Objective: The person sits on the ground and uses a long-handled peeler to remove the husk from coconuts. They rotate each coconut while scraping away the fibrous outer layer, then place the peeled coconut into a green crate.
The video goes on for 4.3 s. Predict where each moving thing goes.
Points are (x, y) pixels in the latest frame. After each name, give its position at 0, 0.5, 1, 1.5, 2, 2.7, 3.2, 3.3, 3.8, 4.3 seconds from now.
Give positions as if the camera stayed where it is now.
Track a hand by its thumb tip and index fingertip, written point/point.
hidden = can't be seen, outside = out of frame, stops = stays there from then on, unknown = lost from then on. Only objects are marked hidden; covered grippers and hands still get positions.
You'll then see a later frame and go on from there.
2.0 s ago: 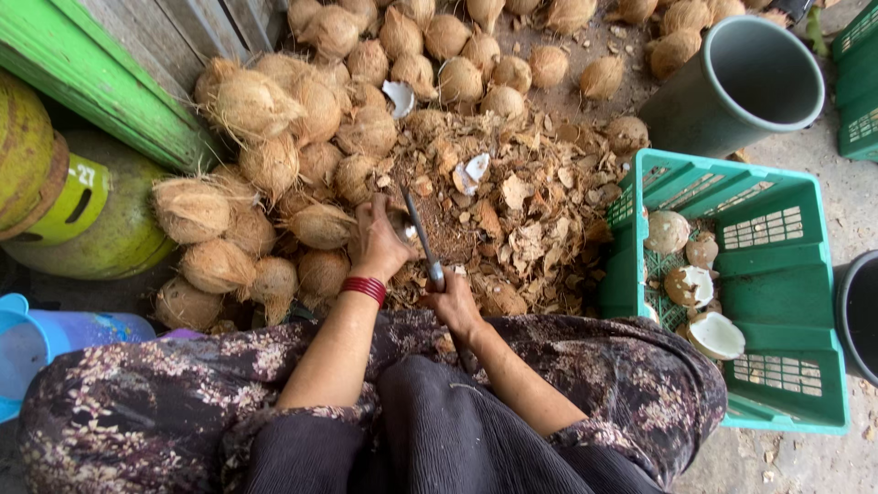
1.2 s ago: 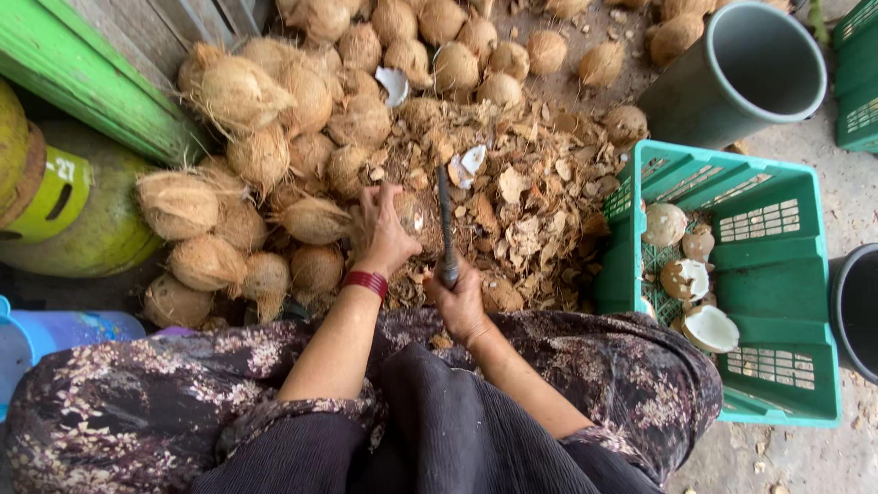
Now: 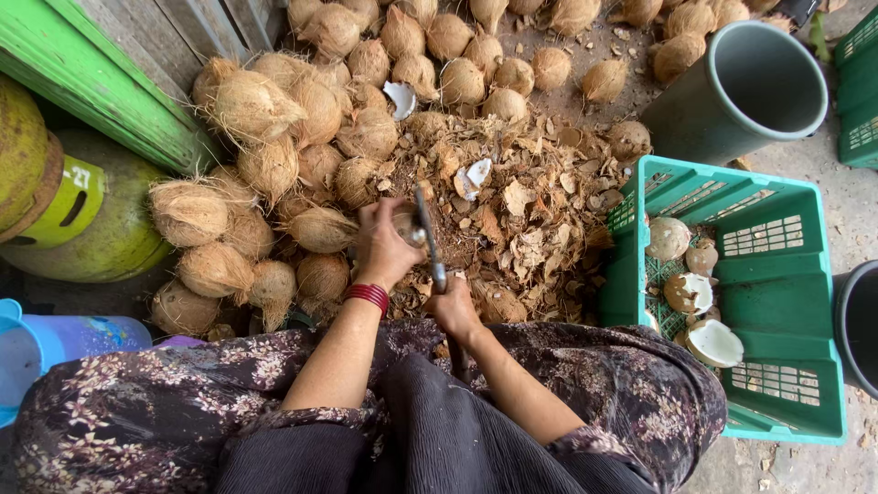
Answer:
long-handled hatchet-like peeler: (439, 273) (442, 269) (468, 264) (447, 267) stops
left hand: (426, 252)/(401, 199) (426, 244)/(400, 206) (428, 248)/(404, 192) (421, 257)/(396, 200) (416, 247)/(387, 198) (420, 254)/(379, 205) (422, 254)/(385, 205) (428, 243)/(386, 197) (421, 232)/(386, 196) (424, 258)/(393, 203)
right hand: (434, 307)/(434, 297) (430, 301)/(430, 283) (451, 297)/(450, 290) (435, 303)/(435, 289) (433, 302)/(445, 285) (587, 389)/(582, 335) (630, 304)/(620, 311) (629, 284)/(605, 297) (670, 371)/(680, 346) (511, 260)/(534, 228)

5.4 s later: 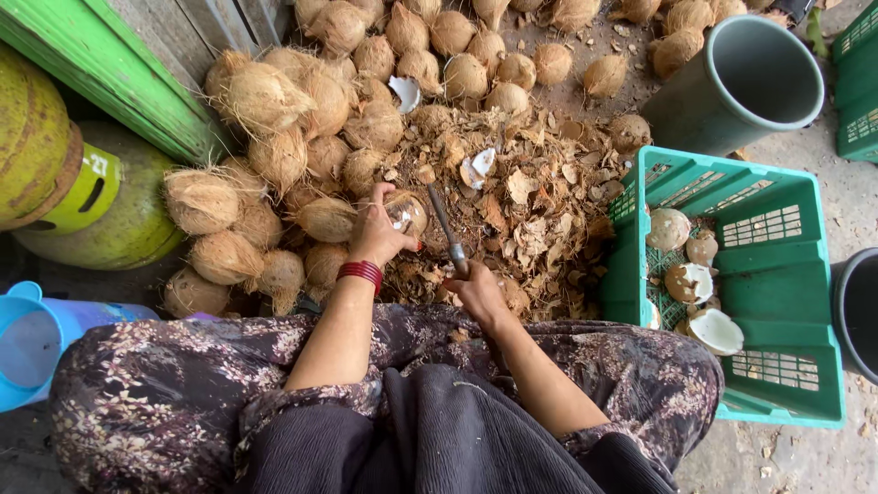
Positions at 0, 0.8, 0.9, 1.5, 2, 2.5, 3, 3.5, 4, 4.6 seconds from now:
long-handled hatchet-like peeler: (458, 257) (463, 201) (463, 201) (463, 201) (474, 203) (484, 205) (470, 195) (459, 245) (455, 250) (455, 231)
left hand: (416, 246)/(390, 189) (420, 242)/(390, 186) (421, 240)/(392, 184) (425, 243)/(396, 189) (425, 241)/(393, 188) (420, 240)/(383, 195) (419, 237)/(383, 189) (420, 244)/(389, 185) (428, 245)/(406, 185) (422, 242)/(410, 185)
right hand: (450, 282)/(454, 279) (511, 354)/(530, 328) (487, 371)/(476, 354) (466, 255)/(474, 215) (483, 258)/(501, 263) (485, 249)/(500, 224) (467, 251)/(470, 256) (453, 284)/(443, 275) (442, 282)/(443, 278) (450, 270)/(451, 268)

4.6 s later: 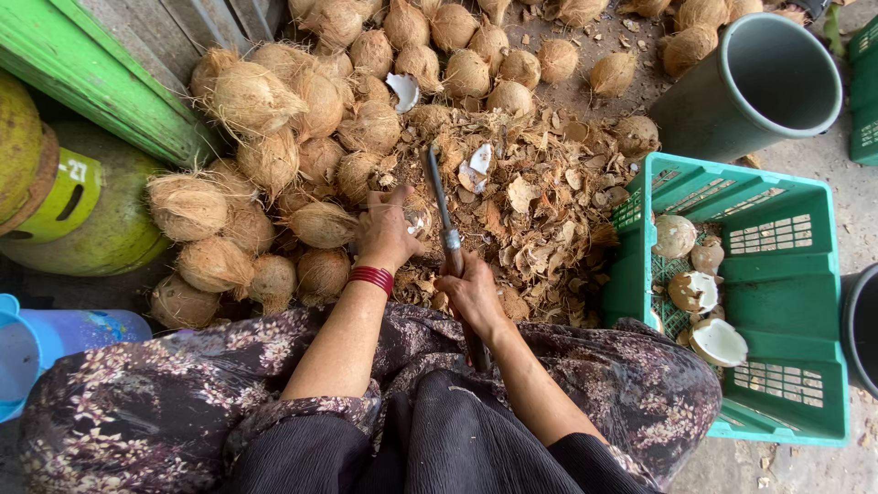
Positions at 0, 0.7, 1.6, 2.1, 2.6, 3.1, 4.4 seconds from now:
left hand: (418, 250)/(407, 190) (417, 245)/(400, 189) (401, 231)/(411, 186) (426, 228)/(416, 184) (429, 248)/(395, 196) (427, 244)/(397, 195) (417, 242)/(390, 186)

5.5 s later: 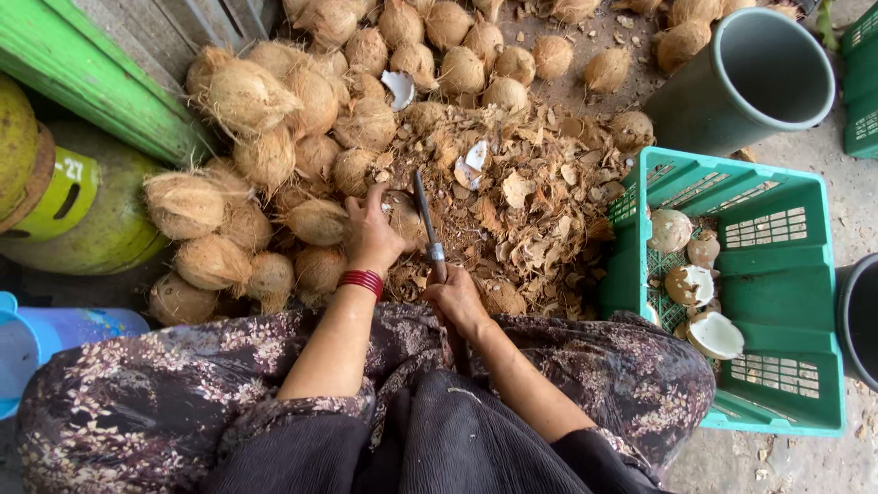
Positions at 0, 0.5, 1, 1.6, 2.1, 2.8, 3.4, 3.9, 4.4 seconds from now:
long-handled hatchet-like peeler: (436, 252) (447, 260) (454, 252) (459, 252) (459, 246) (471, 248) (451, 260) (446, 261) (454, 261)
brown coconut with white chipped patches: (402, 224) (397, 219) (358, 196) (313, 176) (330, 175) outside outside outside outside
round orange-brown coconut: (320, 269) (320, 269) (320, 269) (320, 269) (320, 269) (320, 269) (320, 269) (320, 269) (318, 251)
left hand: (412, 244)/(381, 187) (421, 247)/(387, 194) (380, 217)/(334, 173) (351, 199)/(291, 145) (366, 197)/(297, 140) outside (28, 362)/outside (203, 236)/(195, 168) (342, 286)/(302, 246)
right hand: (428, 293)/(431, 290) (437, 296)/(438, 293) (444, 292)/(443, 289) (450, 289)/(450, 286) (449, 286)/(449, 282) (457, 284)/(455, 283) (441, 296)/(441, 295) stops

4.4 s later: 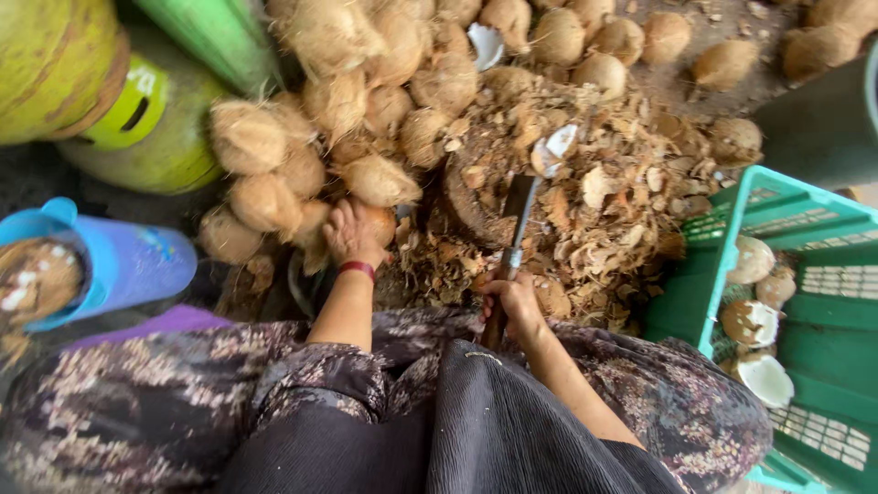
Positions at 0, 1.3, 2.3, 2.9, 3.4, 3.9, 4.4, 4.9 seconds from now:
long-handled hatchet-like peeler: (510, 259) (517, 260) (606, 249) (522, 253) (510, 249) (531, 256) (517, 268) (513, 255)
round orange-brown coconut: (370, 224) (485, 204) (475, 212) (471, 208) (472, 210) (469, 207) (471, 205) (477, 197)
left hand: (386, 261)/(353, 213) (478, 242)/(473, 174) (473, 245)/(471, 172) (460, 242)/(462, 178) (484, 234)/(462, 172) (473, 234)/(446, 166) (478, 235)/(459, 163) (473, 235)/(478, 166)
right hand: (484, 289)/(487, 286) (497, 296)/(497, 287) (557, 275)/(564, 278) (510, 295)/(511, 291) (501, 290)/(497, 281) (517, 290)/(518, 284) (496, 301)/(504, 296) (497, 292)/(503, 286)

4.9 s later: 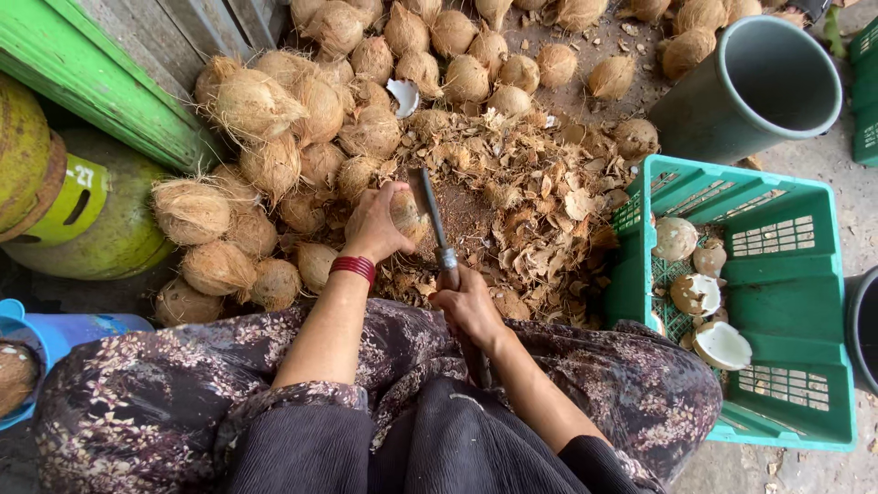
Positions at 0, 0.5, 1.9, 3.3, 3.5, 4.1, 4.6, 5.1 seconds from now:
long-handled hatchet-like peeler: (447, 259) (446, 257) (462, 249) (461, 269) (447, 266) (459, 256) (460, 259) (451, 270)
left hand: (413, 251)/(405, 189) (416, 250)/(397, 187) (415, 250)/(393, 195) (429, 249)/(403, 193) (423, 252)/(395, 193) (422, 246)/(400, 193) (430, 243)/(405, 191) (422, 246)/(392, 191)

